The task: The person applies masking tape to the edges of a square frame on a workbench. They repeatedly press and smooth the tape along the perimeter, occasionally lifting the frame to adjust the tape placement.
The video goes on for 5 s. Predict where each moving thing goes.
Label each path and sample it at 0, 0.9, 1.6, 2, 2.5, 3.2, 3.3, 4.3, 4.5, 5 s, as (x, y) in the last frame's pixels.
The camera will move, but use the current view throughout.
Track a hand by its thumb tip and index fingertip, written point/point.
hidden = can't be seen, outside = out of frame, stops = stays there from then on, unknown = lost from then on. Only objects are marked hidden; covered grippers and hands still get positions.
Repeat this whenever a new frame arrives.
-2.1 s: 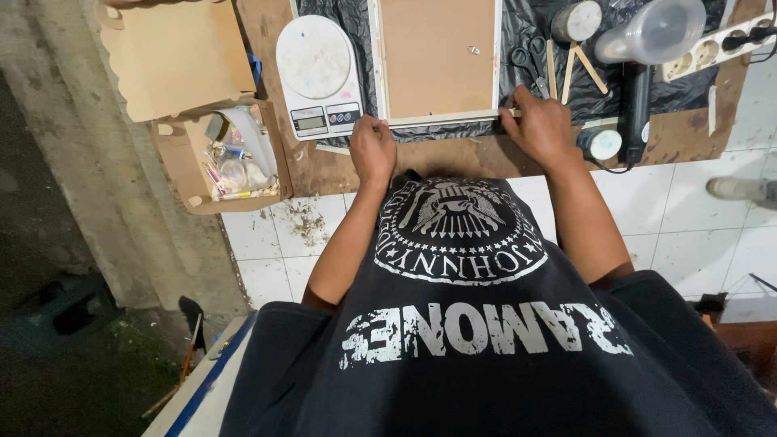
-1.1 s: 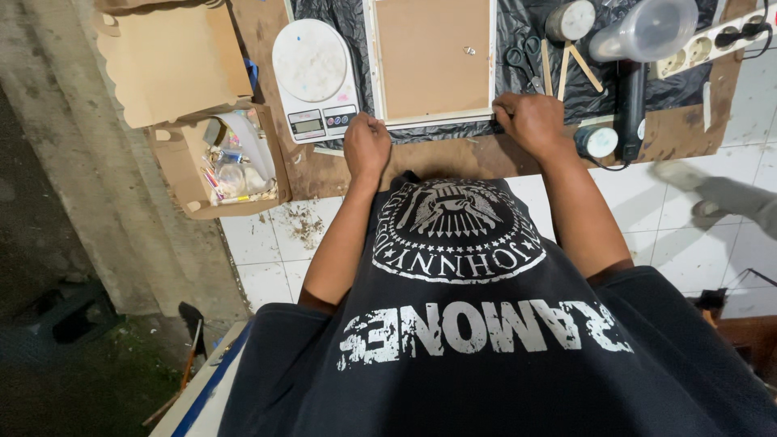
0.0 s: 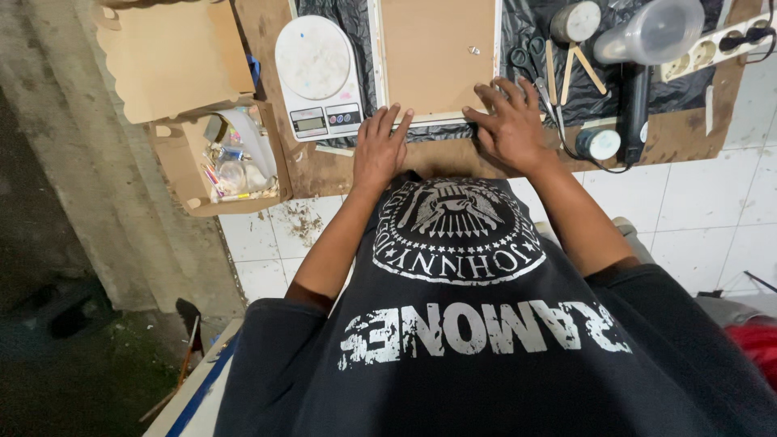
left hand: (397, 138)/(407, 110) (418, 130)/(429, 116) (437, 117)/(431, 110) (417, 121)/(413, 111) (398, 118)/(395, 112) (382, 116)/(396, 100) (382, 117)/(395, 96) stops
right hand: (479, 126)/(465, 110) (464, 124)/(463, 116) (444, 117)/(450, 112) (454, 120)/(457, 109) (430, 117)/(435, 110) (424, 119)/(425, 113) (422, 117)/(426, 113) (487, 106)/(490, 100) (500, 106)/(488, 103) (472, 106)/(468, 100)

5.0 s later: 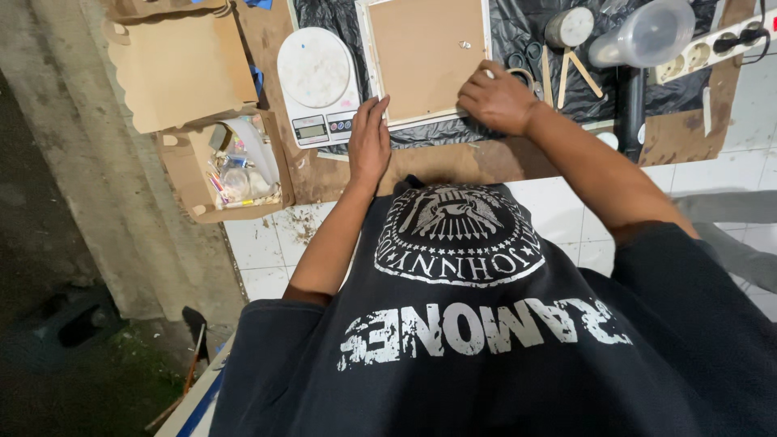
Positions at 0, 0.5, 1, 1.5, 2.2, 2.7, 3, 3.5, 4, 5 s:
roll of masking tape: (516, 87) (516, 87) (515, 110) (521, 109) (519, 110) (526, 109) (524, 105) (527, 111) (517, 107) (527, 89)
left hand: (382, 121)/(387, 98) (417, 122)/(407, 98) (495, 97)/(498, 61) (490, 100)/(503, 49) (493, 98)/(503, 41) (504, 91)/(501, 43) (492, 98)/(501, 44) (492, 99)/(499, 42) (491, 97)/(501, 44) (408, 130)/(384, 104)
right hand: (469, 107)/(465, 102) (465, 118)/(466, 110) (510, 101)/(507, 80) (510, 103)/(499, 94) (503, 106)/(500, 103) (501, 100)/(499, 103) (505, 96)/(504, 101) (505, 95)/(508, 102) (504, 107)/(504, 105) (517, 91)/(516, 81)

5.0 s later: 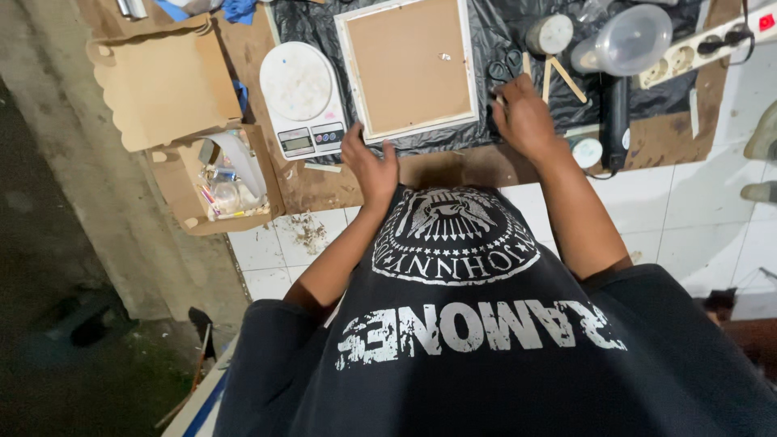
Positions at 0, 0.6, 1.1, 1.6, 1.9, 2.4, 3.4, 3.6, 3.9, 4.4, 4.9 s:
white square picture frame with brown backing: (407, 68) (407, 68) (404, 68) (416, 89) (425, 86) (406, 69) (416, 62) stops
left hand: (390, 144)/(364, 120) (376, 147)/(356, 140) (364, 149)/(364, 142) (363, 153)/(359, 159) (352, 145)/(340, 133) (333, 39)/(310, 8) (360, 53)/(349, 27) (358, 63)/(353, 42) (363, 75)/(353, 49) (369, 114)/(358, 86) (379, 79)/(359, 48)
right hand: (496, 104)/(496, 93) (504, 106)/(510, 90) outside (475, 37)/(479, 31) (500, 70)/(512, 66) (477, 102)/(488, 108) (469, 108)/(482, 113) stops

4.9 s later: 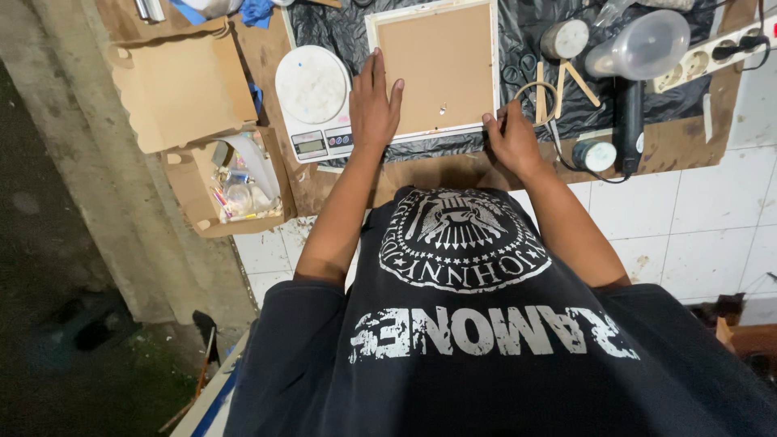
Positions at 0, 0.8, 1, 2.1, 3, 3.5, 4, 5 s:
roll of masking tape: (535, 103) (535, 103) (535, 103) (483, 152) (522, 123) (516, 123) (516, 121) (515, 116)
left hand: (398, 81)/(378, 51) (386, 32)/(379, 10) (386, 35)/(379, 14) (465, 155)/(461, 139) (386, 140)/(382, 143) stops
right hand: (488, 114)/(501, 117) (489, 113)/(503, 118) (491, 114)/(504, 120) (481, 161)/(483, 154) (508, 132)/(514, 118) (502, 126)/(505, 118) stops

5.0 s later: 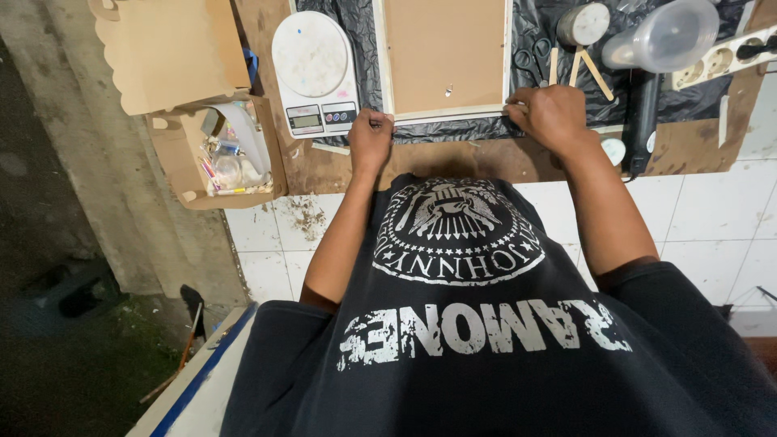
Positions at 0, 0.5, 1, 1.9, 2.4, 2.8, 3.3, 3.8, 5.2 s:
left hand: (387, 118)/(385, 119) (389, 120)/(387, 121) (385, 108)/(387, 117) (390, 116)/(389, 115) (408, 134)/(410, 112) (442, 145)/(456, 109) (475, 131)/(501, 107) (478, 105)/(492, 103) (428, 119)/(433, 75)
right hand: (510, 108)/(515, 101) (509, 109)/(514, 102) (508, 102)/(513, 100) (508, 105)/(513, 102) (508, 107)/(516, 101) (510, 106)/(516, 102) (509, 107)/(517, 99) (518, 107)/(525, 99) (444, 108)/(434, 96)

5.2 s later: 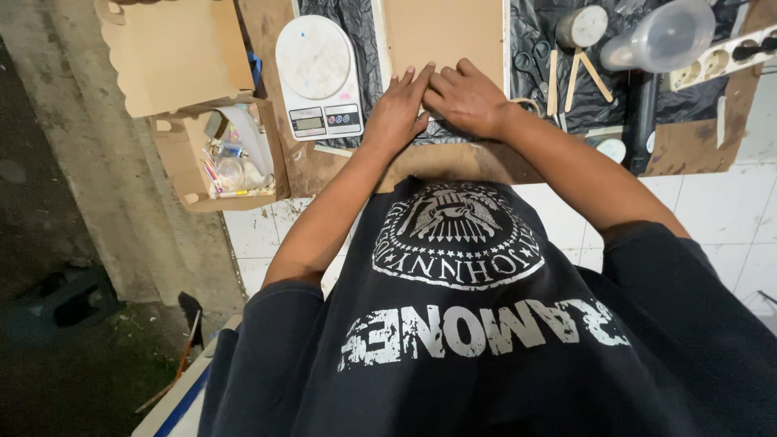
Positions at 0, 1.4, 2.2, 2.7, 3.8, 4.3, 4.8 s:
left hand: (425, 114)/(429, 69) (392, 115)/(404, 62) (404, 141)/(421, 115) (415, 136)/(429, 116) (508, 96)/(520, 57) (513, 87)/(518, 54) (518, 98)/(517, 47)
right hand: (440, 102)/(430, 90) (402, 112)/(410, 122) (456, 116)/(458, 108) (495, 109)/(496, 106) (524, 101)/(522, 91) (521, 93)/(520, 92) (522, 95)/(519, 98)

